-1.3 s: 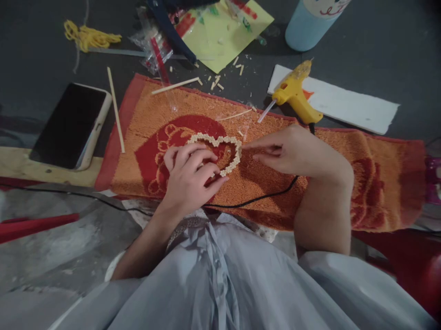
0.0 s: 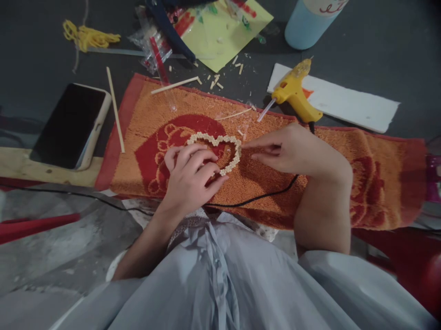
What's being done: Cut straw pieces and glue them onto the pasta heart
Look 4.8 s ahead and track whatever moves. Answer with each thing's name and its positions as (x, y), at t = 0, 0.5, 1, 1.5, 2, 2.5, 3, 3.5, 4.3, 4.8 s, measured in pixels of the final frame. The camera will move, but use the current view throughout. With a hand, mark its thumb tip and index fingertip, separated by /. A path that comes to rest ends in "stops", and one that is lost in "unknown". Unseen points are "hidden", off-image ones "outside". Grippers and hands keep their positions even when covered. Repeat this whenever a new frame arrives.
yellow hot glue gun: (294, 89) (294, 89) (296, 78) (376, 61) (341, 149) (289, 191) (282, 191) stops
right hand: (256, 154)/(240, 152) (297, 102)/(303, 100) (294, 95)/(297, 99) (352, 78)/(334, 97) (325, 168)/(302, 165) (287, 200)/(266, 207) (280, 201)/(263, 211) (279, 201)/(269, 220) (281, 200)/(265, 213) (284, 201)/(265, 210)

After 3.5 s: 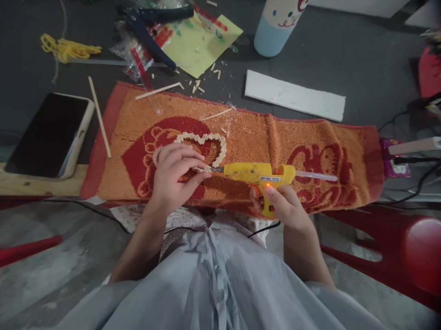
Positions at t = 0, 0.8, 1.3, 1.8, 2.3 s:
yellow hot glue gun: (263, 177) (263, 177) (265, 177) (275, 134) (282, 104)
right hand: (263, 187)/(257, 208) (264, 187)/(253, 202) (266, 186)/(252, 199) unknown

